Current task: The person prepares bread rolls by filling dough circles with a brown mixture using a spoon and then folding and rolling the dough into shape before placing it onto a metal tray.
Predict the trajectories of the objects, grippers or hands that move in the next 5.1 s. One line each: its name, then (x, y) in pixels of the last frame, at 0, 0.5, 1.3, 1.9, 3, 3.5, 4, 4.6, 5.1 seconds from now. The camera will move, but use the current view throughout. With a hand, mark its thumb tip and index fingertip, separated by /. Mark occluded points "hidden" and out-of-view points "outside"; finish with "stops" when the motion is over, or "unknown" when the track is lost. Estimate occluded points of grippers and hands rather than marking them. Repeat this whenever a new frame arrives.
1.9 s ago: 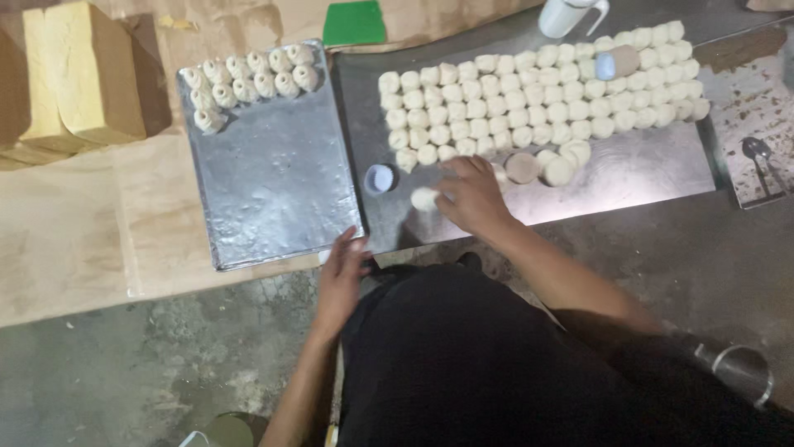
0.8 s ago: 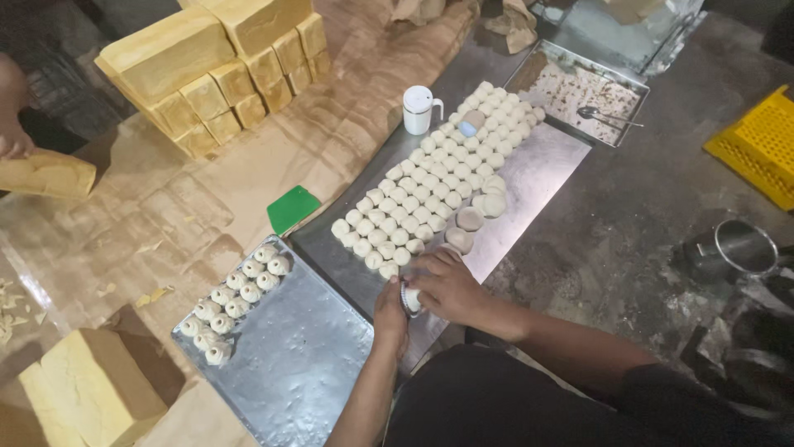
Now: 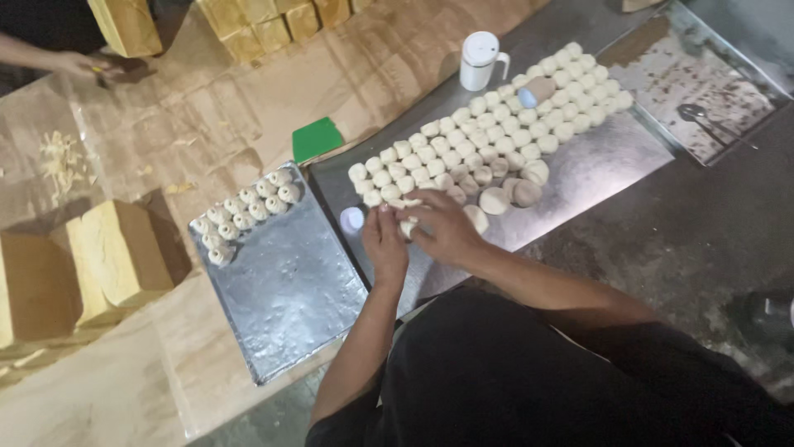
pleated dough roll: (408, 227) (404, 283) (388, 356) (373, 387) (177, 268) (242, 239) stops
white dough piece: (535, 173) (535, 173) (535, 173) (535, 173) (535, 173) (535, 173) (535, 173) (525, 171) (539, 192)
left hand: (383, 210)/(399, 217) (393, 248)/(409, 248) (416, 304)/(420, 284) (432, 348)/(414, 318) (266, 260)/(249, 256) (343, 262)/(330, 241) (472, 200)/(467, 190) (503, 170)/(480, 175) (496, 187)/(484, 187)
right hand: (418, 238)/(408, 219) (409, 282)/(402, 271) (438, 307)/(427, 297) (434, 347)/(424, 325) (494, 377)/(503, 356) (531, 412)/(543, 398) (567, 357)/(578, 351) (572, 392)/(576, 394) (581, 440)/(588, 438)

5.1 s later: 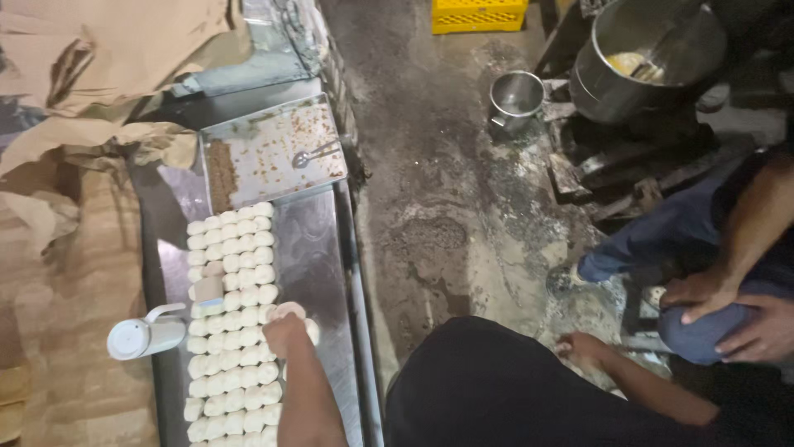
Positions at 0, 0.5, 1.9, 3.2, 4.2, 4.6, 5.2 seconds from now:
white dough piece: (289, 314) (292, 391) outside outside outside outside (213, 419)
left hand: (289, 316)/(284, 326) (313, 354)/(306, 339) outside outside/(354, 443) outside outside/(243, 429) (252, 446)/(253, 433)
right hand: (549, 355)/(551, 339) (402, 351)/(383, 307) outside outside (325, 444)/(294, 427) (330, 300)/(314, 294) (319, 249)/(304, 245)

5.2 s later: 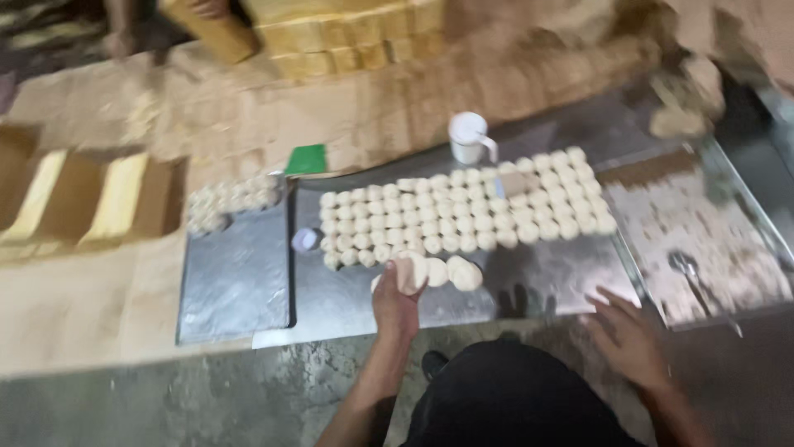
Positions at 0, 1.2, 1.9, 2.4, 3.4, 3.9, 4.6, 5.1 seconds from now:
white dough piece: (409, 272) (505, 297) (409, 327) (415, 325) (538, 305) (699, 309) (653, 311) (638, 327)
metal spoon: (697, 281) (705, 290) (671, 240) (645, 246) (669, 277) (724, 303) (738, 333) (732, 330)
left hand: (387, 263)/(396, 256) (498, 296)/(502, 286) (413, 322)/(408, 311) (412, 326)/(408, 312) (535, 298)/(531, 290) (672, 281)/(695, 289) (655, 309)/(642, 293) (645, 336)/(632, 308)
right hand: (579, 321)/(584, 298) (728, 321)/(728, 313) (682, 271)/(677, 248) (666, 259)/(664, 241) (696, 307)/(689, 290) (780, 332)/(770, 319) (772, 365)/(761, 350) (668, 356)/(665, 318)

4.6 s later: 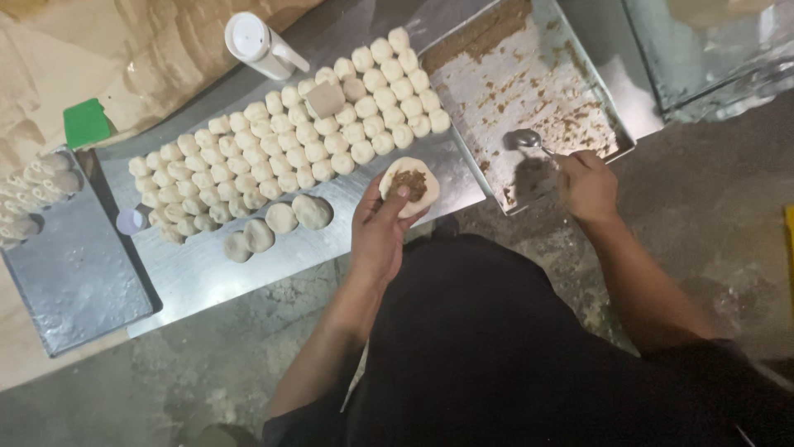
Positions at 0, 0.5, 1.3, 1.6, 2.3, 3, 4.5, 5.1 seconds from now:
white dough piece: (409, 186) (379, 221) (242, 319) (221, 343) (240, 289) (257, 247) (163, 329) (185, 302)
metal spoon: (538, 145) (507, 137) stops
left hand: (402, 189)/(402, 167) (385, 230)/(376, 200) (243, 330)/(222, 310) (223, 348)/(198, 330) (252, 294)/(212, 262) (258, 256)/(217, 220) (159, 335)/(117, 327) (195, 307)/(167, 291)
right hand: (563, 169)/(555, 157) (412, 239)/(397, 204) (282, 313)/(250, 294) (248, 332)/(234, 332) (258, 297)/(238, 289) (270, 243)/(267, 240) (194, 324)/(189, 323) (203, 312)/(182, 299)

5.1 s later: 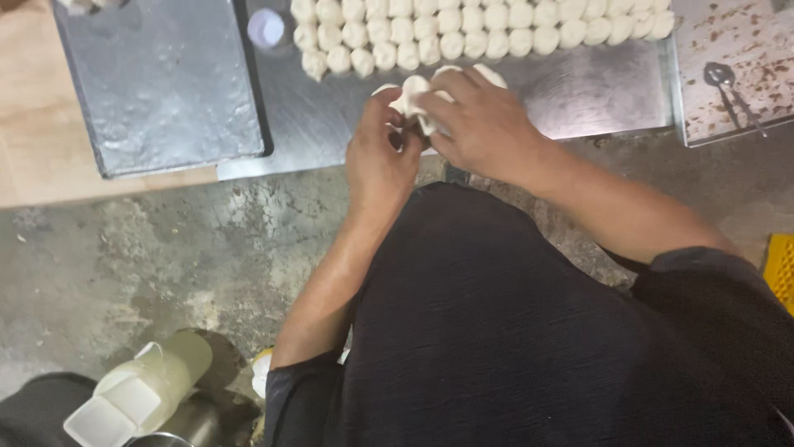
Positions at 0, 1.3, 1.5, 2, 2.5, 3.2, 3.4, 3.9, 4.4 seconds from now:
white dough piece: (417, 114) (255, 191) (228, 197) (233, 194) (272, 147) (324, 111) (239, 125) outside outside
left hand: (413, 129)/(397, 93) (235, 178)/(241, 170) (213, 175)/(215, 176) (230, 205)/(213, 177) (297, 158)/(258, 120) (362, 103)/(321, 85) (256, 162)/(206, 100) outside outside
right hand: (440, 133)/(426, 106) (273, 186)/(244, 162) (252, 192)/(222, 176) (256, 198)/(258, 189) (302, 158)/(320, 132) (336, 118)/(337, 81) (276, 126)/(262, 102) outside outside

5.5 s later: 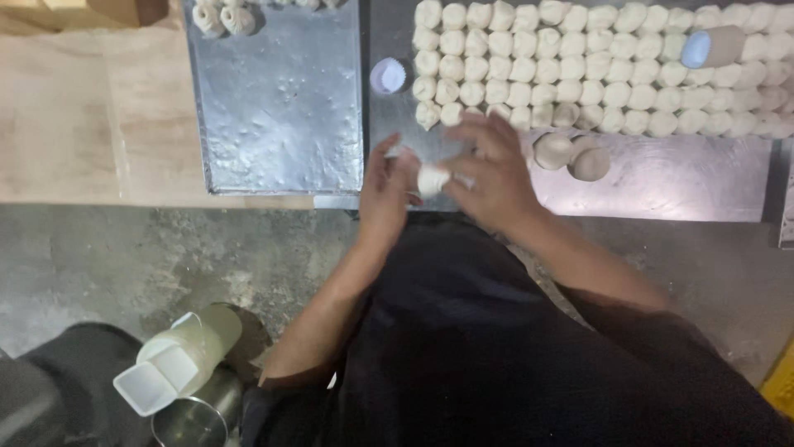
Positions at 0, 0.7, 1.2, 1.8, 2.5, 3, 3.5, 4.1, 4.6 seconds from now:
white dough piece: (432, 180) (407, 65) (396, 123) (436, 103) (425, 166) (387, 186) (292, 164) (225, 131) (266, 28)
small pale blue cup: (388, 77) (388, 77) (412, 123) (423, 82) (395, 53) stops
left hand: (409, 157)/(401, 136) (231, 190)/(252, 180) (367, 81)/(400, 75) (385, 68)/(406, 59) (410, 136)/(427, 149) (368, 162)/(381, 161) (284, 124)/(308, 142) (223, 89)/(259, 96) (132, 201)/(164, 192)
right hand: (449, 184)/(443, 172) (414, 63)/(414, 57) (397, 131)/(404, 124) (452, 115)/(451, 105) (432, 173)/(430, 159) (392, 187)/(385, 173) (282, 170)/(268, 159) (200, 155)/(195, 112) (266, 39)/(269, 15)

